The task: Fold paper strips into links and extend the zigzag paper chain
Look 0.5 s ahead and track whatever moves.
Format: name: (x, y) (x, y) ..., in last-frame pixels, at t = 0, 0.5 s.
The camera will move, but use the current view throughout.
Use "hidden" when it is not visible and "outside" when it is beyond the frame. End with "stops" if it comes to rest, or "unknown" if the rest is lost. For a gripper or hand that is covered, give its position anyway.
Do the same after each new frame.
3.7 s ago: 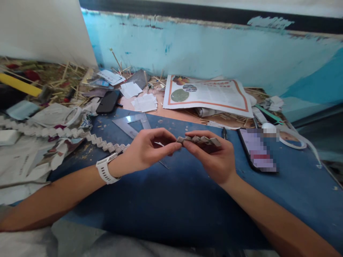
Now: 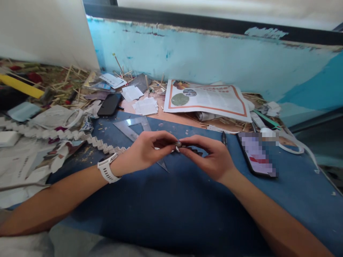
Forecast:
short grey zigzag paper chain: (188, 148) (186, 156)

